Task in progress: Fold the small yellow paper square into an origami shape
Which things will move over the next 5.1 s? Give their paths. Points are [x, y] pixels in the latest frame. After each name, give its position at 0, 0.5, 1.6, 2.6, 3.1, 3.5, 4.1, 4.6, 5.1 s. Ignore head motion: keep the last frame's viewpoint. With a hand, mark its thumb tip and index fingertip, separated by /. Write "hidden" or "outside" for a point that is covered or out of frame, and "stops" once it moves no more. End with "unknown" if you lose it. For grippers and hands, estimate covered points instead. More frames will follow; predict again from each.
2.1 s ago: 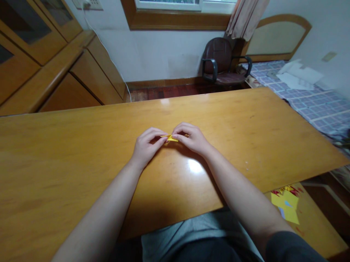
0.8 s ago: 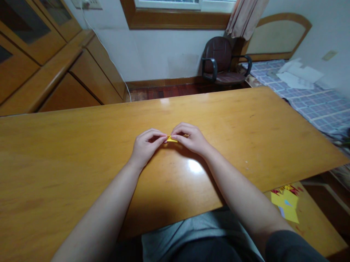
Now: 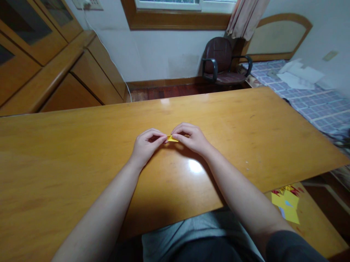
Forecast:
left hand: [166, 138]/[165, 139] [168, 139]/[168, 139] [164, 135]/[165, 136] [169, 139]/[165, 132] [170, 139]/[166, 134] [170, 139]/[166, 137] [169, 137]/[165, 138] stops
right hand: [173, 136]/[173, 138] [173, 139]/[172, 140] [172, 137]/[170, 135] [170, 137]/[170, 130] [170, 137]/[168, 133] [171, 138]/[169, 136] stops

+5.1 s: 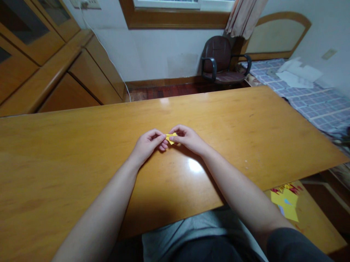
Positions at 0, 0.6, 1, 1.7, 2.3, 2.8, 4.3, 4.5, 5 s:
right hand: [169, 139]/[171, 135] [168, 137]/[170, 137] [169, 137]/[170, 137] [168, 139]/[169, 135] [168, 138]/[167, 135] [167, 140]/[167, 135] [168, 136]/[169, 128] stops

